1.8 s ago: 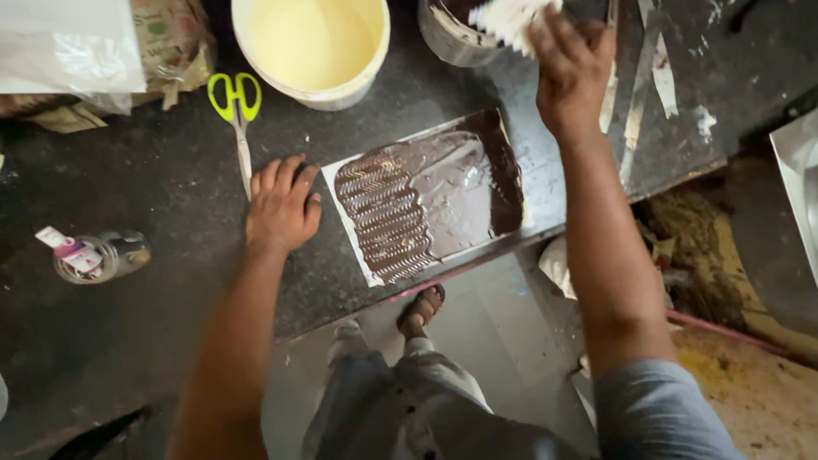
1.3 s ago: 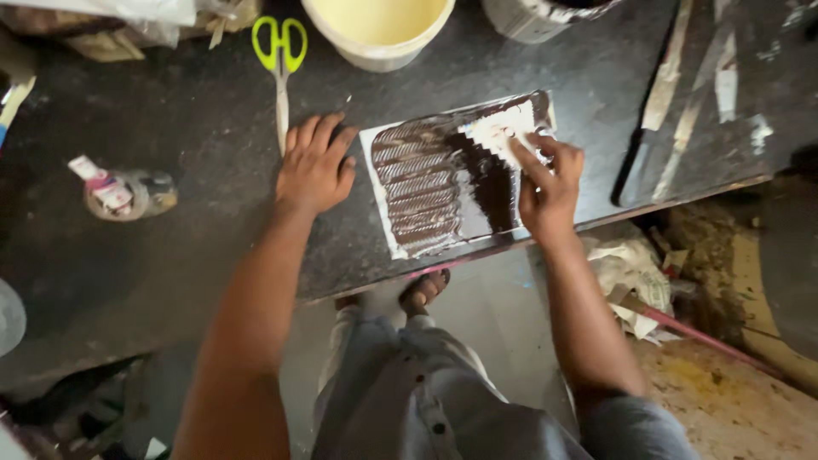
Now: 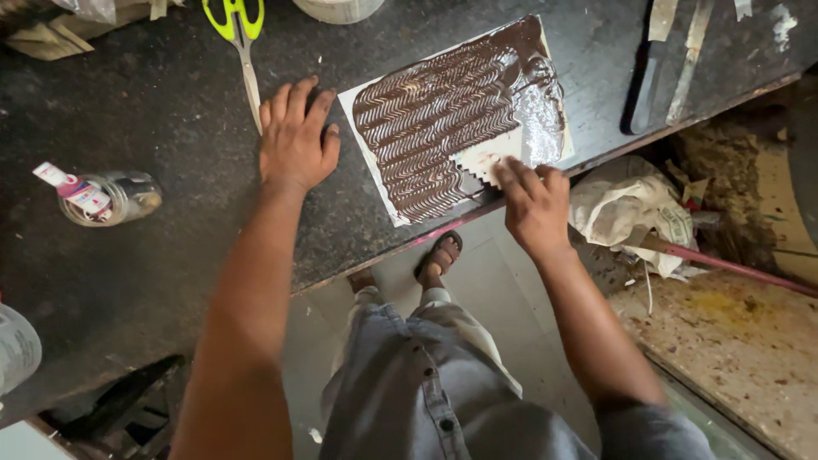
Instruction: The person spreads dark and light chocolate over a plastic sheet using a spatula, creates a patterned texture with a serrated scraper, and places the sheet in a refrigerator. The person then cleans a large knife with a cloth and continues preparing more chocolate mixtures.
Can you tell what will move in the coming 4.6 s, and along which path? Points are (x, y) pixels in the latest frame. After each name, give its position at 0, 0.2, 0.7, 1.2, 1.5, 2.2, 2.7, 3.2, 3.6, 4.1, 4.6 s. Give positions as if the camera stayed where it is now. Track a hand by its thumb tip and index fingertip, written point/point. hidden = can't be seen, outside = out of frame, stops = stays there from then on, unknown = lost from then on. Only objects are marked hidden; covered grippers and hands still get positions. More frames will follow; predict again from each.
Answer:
white triangular serrated scraper: (492, 157) (488, 178) (609, 181) outside outside (532, 97) (494, 69) (513, 142) (588, 187) (720, 129) outside
left hand: (334, 129)/(330, 92) (333, 129)/(330, 92) (322, 127)/(318, 95) (314, 124)/(312, 86) (307, 116)/(302, 79) (331, 107)/(307, 80) (333, 114)/(318, 89) (332, 112)/(320, 88) (328, 108)/(318, 86) (310, 107)/(301, 89) (323, 108)/(313, 85)
right hand: (512, 190)/(493, 167) (515, 208)/(493, 189) (616, 206)/(616, 204) outside outside (561, 140)/(555, 103) (529, 98)/(514, 71) (547, 170)/(531, 146) (622, 213)/(619, 195) (735, 162)/(743, 145) outside

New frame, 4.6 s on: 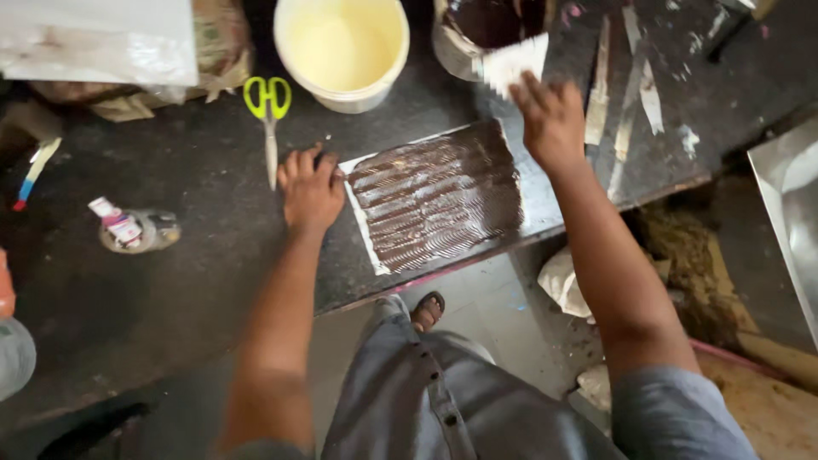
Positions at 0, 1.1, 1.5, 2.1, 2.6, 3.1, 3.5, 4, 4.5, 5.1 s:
white triangular serrated scraper: (518, 64) (576, 100) (567, 83) (567, 83) (567, 83) (567, 83) (567, 83) (567, 83) (567, 83) hidden
chocolate-coated plastic sheet: (435, 195) (446, 212) (452, 204) (436, 202) (434, 208) (424, 198) (431, 188) (450, 203) (533, 279) (718, 337)
left hand: (338, 174)/(332, 157) (360, 241)/(359, 244) (361, 219)/(365, 229) (353, 209)/(372, 224) (357, 205)/(370, 233) (361, 211)/(398, 220) (373, 200)/(409, 196) (439, 190)/(474, 199) (642, 321)/(663, 344) outside
right hand: (525, 101)/(510, 88) (594, 141)/(593, 112) (501, 252)/(499, 229) (377, 293)/(381, 284) (362, 289)/(375, 282) (374, 276)/(377, 272) (380, 270)/(385, 266) (391, 302)/(401, 298) (643, 458)/outside outside

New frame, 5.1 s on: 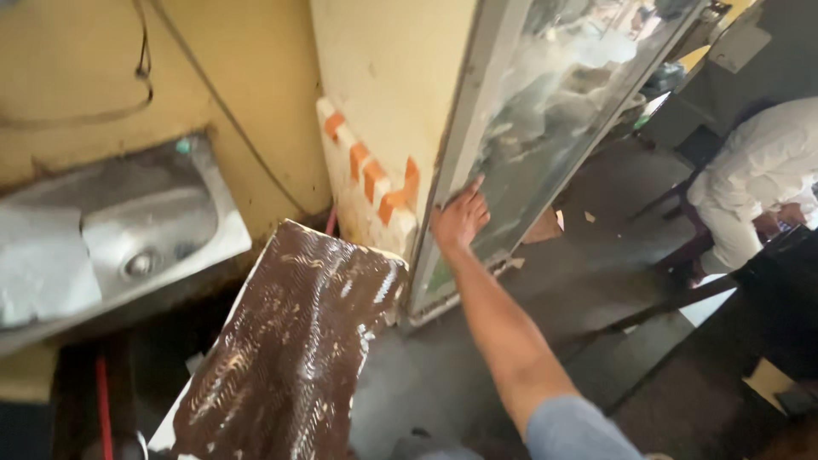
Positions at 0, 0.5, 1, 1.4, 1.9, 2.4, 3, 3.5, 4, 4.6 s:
chocolate-coated plastic sheet: (288, 351) (412, 234) outside outside outside outside hidden hidden hidden hidden
glass refrigerator door: (556, 128) (654, 110) outside outside outside outside outside (758, 143) (556, 189) (556, 189)
left hand: (404, 210)/(431, 201) (460, 126)/(486, 127) (653, 0)/(680, 3) outside outside outside outside (650, 214)/(645, 190) (526, 252)/(520, 233) outside
right hand: (434, 205)/(485, 178) (509, 253)/(540, 238) (758, 97)/(799, 49) outside outside outside (807, 99)/(804, 80) outside unknown

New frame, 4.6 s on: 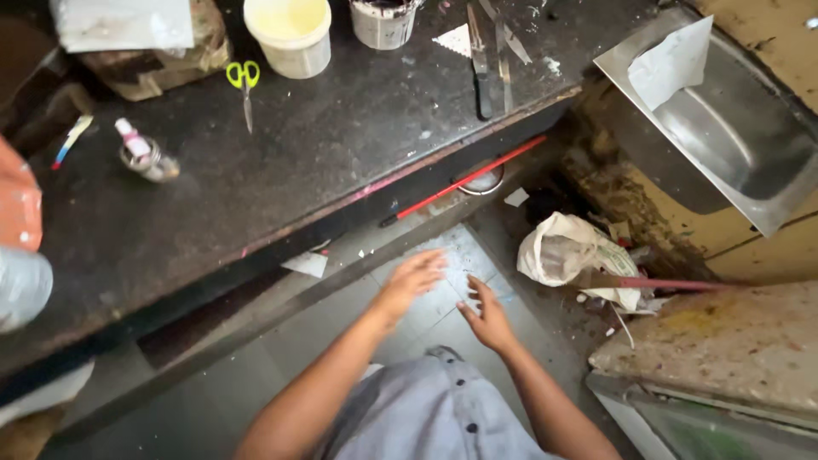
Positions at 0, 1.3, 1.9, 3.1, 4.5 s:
long black-handled palette knife: (478, 61) (462, 138) (364, 68) (415, 169) (549, 116)
left hand: (430, 263)/(439, 253) (333, 201)/(312, 200) (294, 200)/(289, 190) (222, 204)/(209, 204) (455, 211)/(452, 197)
right hand: (457, 302)/(470, 273) (476, 182)/(476, 175) (387, 92)/(378, 82) (429, 217)/(425, 212) (558, 155)/(544, 152)

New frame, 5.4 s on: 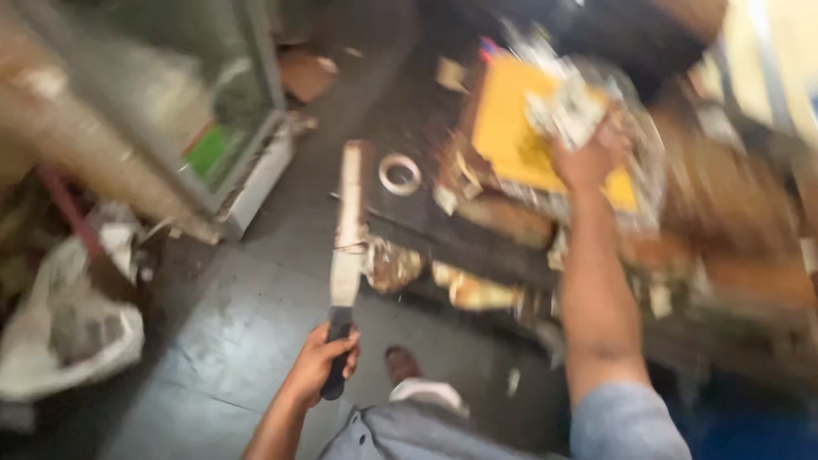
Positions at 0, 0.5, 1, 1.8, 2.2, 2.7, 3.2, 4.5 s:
long black-handled palette knife: (345, 268) (447, 143) (414, 209) outside outside outside outside outside
stained white cloth: (569, 112) (445, 125) (418, 140) outside outside outside outside outside
left hand: (355, 331)/(354, 332) (436, 224)/(421, 198) (404, 255)/(385, 248) outside outside outside outside outside
right hand: (538, 127)/(580, 105) (433, 152)/(436, 143) (398, 173)/(392, 177) outside outside outside outside outside

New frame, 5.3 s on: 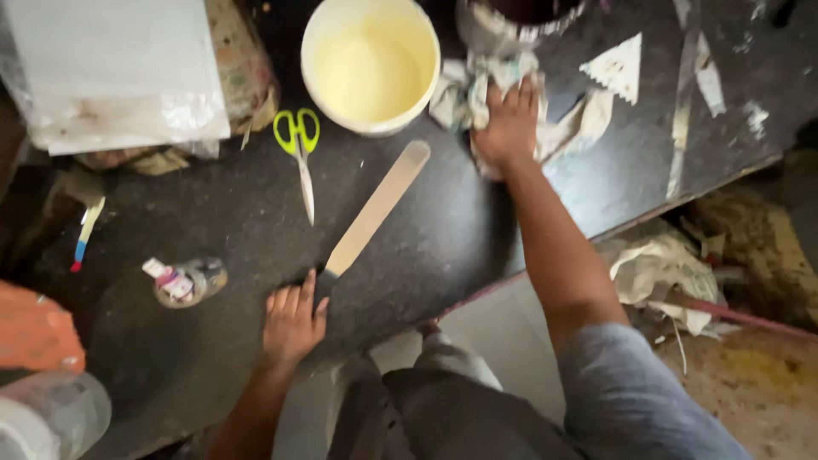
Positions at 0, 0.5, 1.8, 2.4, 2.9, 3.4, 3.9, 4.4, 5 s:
long black-handled palette knife: (364, 226) (358, 218) outside outside (755, 304) (699, 217) (485, 335) outside outside
stained white cloth: (511, 105) (574, 137) outside outside outside outside hidden hidden hidden
left hand: (326, 298)/(310, 267) (312, 297)/(292, 268) outside outside/(672, 451) (620, 394)/(632, 355) (652, 338)/(629, 300) (509, 453)/(480, 429) outside outside
right hand: (469, 122)/(491, 78) (523, 165)/(558, 130) outside (772, 432)/(770, 414) outside (805, 189)/(805, 149) (481, 179)/(470, 182) outside outside

